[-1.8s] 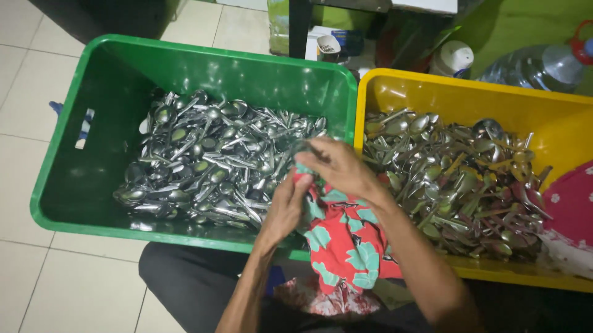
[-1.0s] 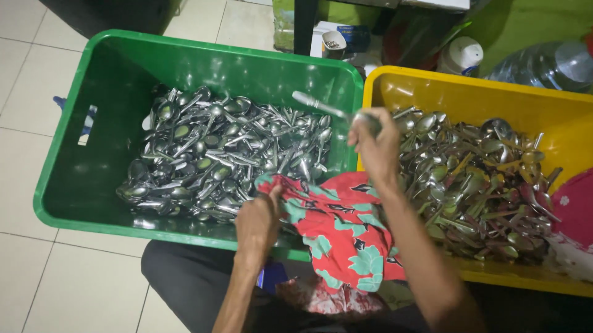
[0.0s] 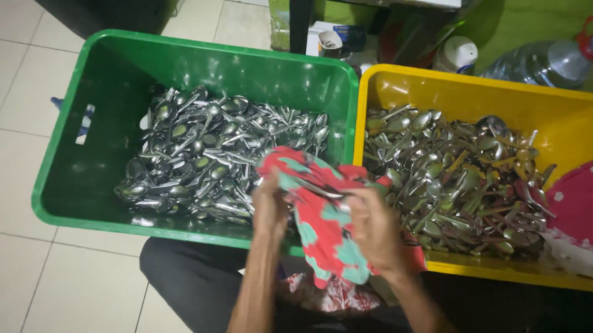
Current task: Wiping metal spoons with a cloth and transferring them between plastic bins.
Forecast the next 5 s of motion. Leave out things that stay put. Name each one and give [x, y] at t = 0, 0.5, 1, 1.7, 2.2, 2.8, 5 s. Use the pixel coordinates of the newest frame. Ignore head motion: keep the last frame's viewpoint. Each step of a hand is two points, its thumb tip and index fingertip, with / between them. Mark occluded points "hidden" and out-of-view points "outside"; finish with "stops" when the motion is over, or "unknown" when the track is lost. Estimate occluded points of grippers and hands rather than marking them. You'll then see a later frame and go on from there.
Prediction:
red cloth with teal leaf pattern: [329, 217] [328, 219] [332, 222] [336, 221] [330, 215] [372, 233] [367, 156]
metal spoon: [320, 191] [275, 146] [273, 171] [255, 173] [553, 169] hidden hidden
left hand: [276, 168]/[284, 179] [278, 179]/[286, 192] [263, 183]/[278, 183] [252, 196]/[259, 189] [303, 179]/[280, 162] [310, 268]/[305, 255] [373, 247]/[374, 234]
right hand: [350, 202]/[346, 194] [290, 152]/[285, 133] [289, 166]/[288, 148] [284, 159]/[286, 152] [287, 166]/[300, 152] [421, 180]/[421, 171] [371, 95]/[368, 79]

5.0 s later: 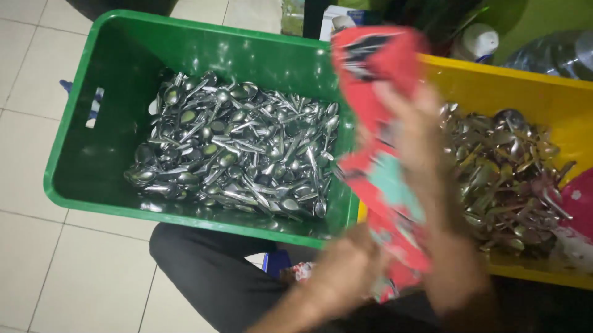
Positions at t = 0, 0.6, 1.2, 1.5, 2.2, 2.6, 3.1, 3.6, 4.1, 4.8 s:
red cloth with teal leaf pattern: [385, 162] [341, 191] [344, 200] [347, 203] [349, 206] [346, 202] [346, 209] [350, 210] [345, 213] [357, 214]
metal spoon: hidden hidden hidden [255, 135] [260, 134] [247, 132] [256, 130] [290, 89] [260, 110] [282, 152]
left hand: [388, 258]/[389, 243] [207, 138]/[195, 138] [215, 128]/[216, 125] [253, 135]/[253, 139] [249, 113]/[246, 118] [241, 125]/[239, 122] [249, 112]/[246, 117] [318, 190]/[306, 175] [267, 121]/[282, 125] [272, 162]/[287, 174]
right hand: [391, 97]/[388, 79] [317, 106]/[306, 115] [306, 118]/[307, 112] [289, 132]/[279, 133] [278, 156]/[286, 160] [289, 130]/[285, 141] [276, 160]/[285, 166] [294, 131]/[296, 128] [284, 155]/[281, 149] [287, 140]/[289, 133]

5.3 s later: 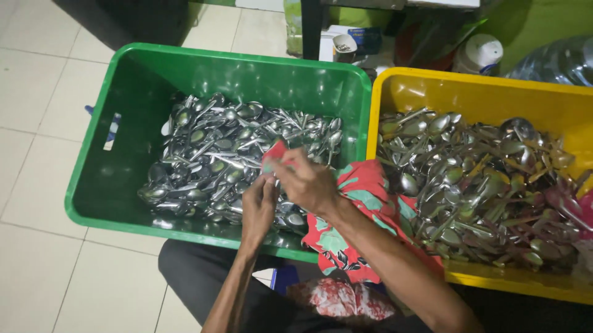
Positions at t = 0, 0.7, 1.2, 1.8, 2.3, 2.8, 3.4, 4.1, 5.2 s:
red cloth with teal leaf pattern: [357, 224] [361, 223] [358, 221] [353, 220] [363, 225] [367, 223] [367, 219] [370, 219] [371, 219]
metal spoon: [272, 172] [280, 174] [285, 164] [270, 155] [264, 165] hidden hidden hidden hidden
left hand: [272, 180]/[283, 187] [274, 185]/[282, 187] [280, 189]/[284, 182] [273, 178]/[274, 176] [266, 158]/[279, 168] [230, 158]/[231, 153] [285, 114]/[277, 105] [274, 127]/[271, 133] [262, 166]/[264, 169]
right hand: [283, 163]/[274, 151] [291, 156]/[283, 147] [291, 151]/[299, 153] [295, 149]/[298, 164] [271, 187]/[277, 179] [270, 198]/[273, 191] [272, 201]/[280, 202] [286, 205]/[287, 205] [283, 180]/[277, 180]

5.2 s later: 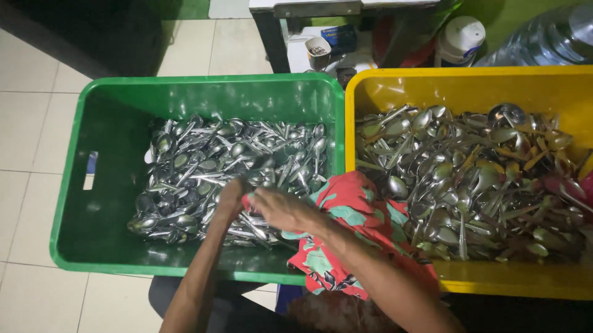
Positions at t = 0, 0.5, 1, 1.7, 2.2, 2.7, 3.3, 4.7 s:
red cloth with teal leaf pattern: [354, 236] [343, 236] [341, 235] [343, 233] [329, 231] [340, 232] stops
metal spoon: hidden [249, 195] [251, 196] [253, 198] [262, 180] [261, 168] [252, 183] [245, 177]
left hand: [244, 186]/[247, 188] [242, 208]/[254, 218] [245, 212]/[256, 225] [246, 212]/[259, 225] [258, 205]/[271, 220] [262, 194]/[274, 206] [229, 164]/[254, 164] [224, 168]/[259, 161]
right hand: [258, 206]/[254, 205] [258, 179]/[258, 176] [254, 186]/[256, 188] [256, 180]/[259, 182] [272, 163]/[261, 150] [263, 171]/[271, 159] [260, 203]/[251, 199] [250, 194]/[248, 194]

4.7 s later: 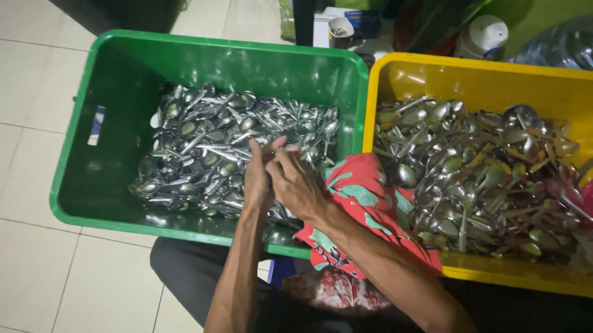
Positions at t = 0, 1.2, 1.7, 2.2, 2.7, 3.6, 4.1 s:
red cloth with teal leaf pattern: [357, 217] [362, 218] [363, 219] [361, 221] [368, 220] [369, 220] [347, 217]
metal spoon: [270, 154] [270, 148] [262, 141] [275, 159] hidden hidden hidden
left hand: [250, 141]/[282, 139] [273, 143]/[266, 137] [239, 141]/[246, 130] [266, 150]/[283, 146] [255, 140]/[284, 147] [320, 141]/[312, 116] [303, 167]/[298, 156]
right hand: [273, 171]/[272, 170] [284, 159]/[280, 149] [277, 185]/[269, 166] [280, 178]/[285, 183] [275, 173]/[264, 161] [286, 172]/[286, 166] [305, 155]/[302, 144]

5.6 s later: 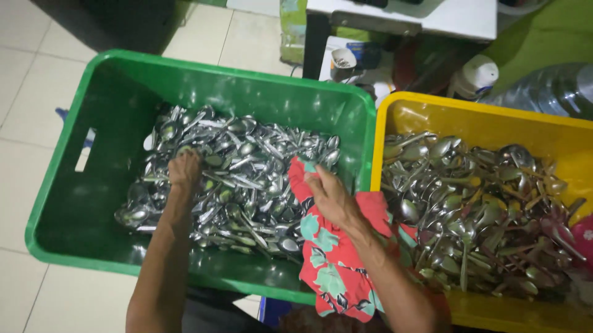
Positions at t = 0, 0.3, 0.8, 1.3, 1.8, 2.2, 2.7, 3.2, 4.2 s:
red cloth with teal leaf pattern: [341, 245] [342, 246] [350, 250] [355, 249] [359, 253] [359, 255] [352, 247] [359, 258] [358, 252]
metal spoon: hidden hidden hidden [170, 177] [274, 183] [290, 198] [282, 198] [282, 205] [297, 175]
left hand: [192, 160]/[193, 154] [180, 164]/[182, 152] [190, 163]/[193, 157] [178, 188]/[176, 183] [268, 209]/[274, 212] [284, 221]/[290, 225] [265, 223]/[275, 233] [275, 227]/[280, 235] [303, 213]/[306, 218]
right hand: [302, 176]/[308, 171] [308, 179]/[307, 179] [308, 185]/[311, 190] [309, 175]/[307, 171] [318, 176]/[321, 165] [301, 183]/[304, 182] [322, 170]/[323, 159] [296, 193]/[284, 185] [300, 193]/[306, 180]

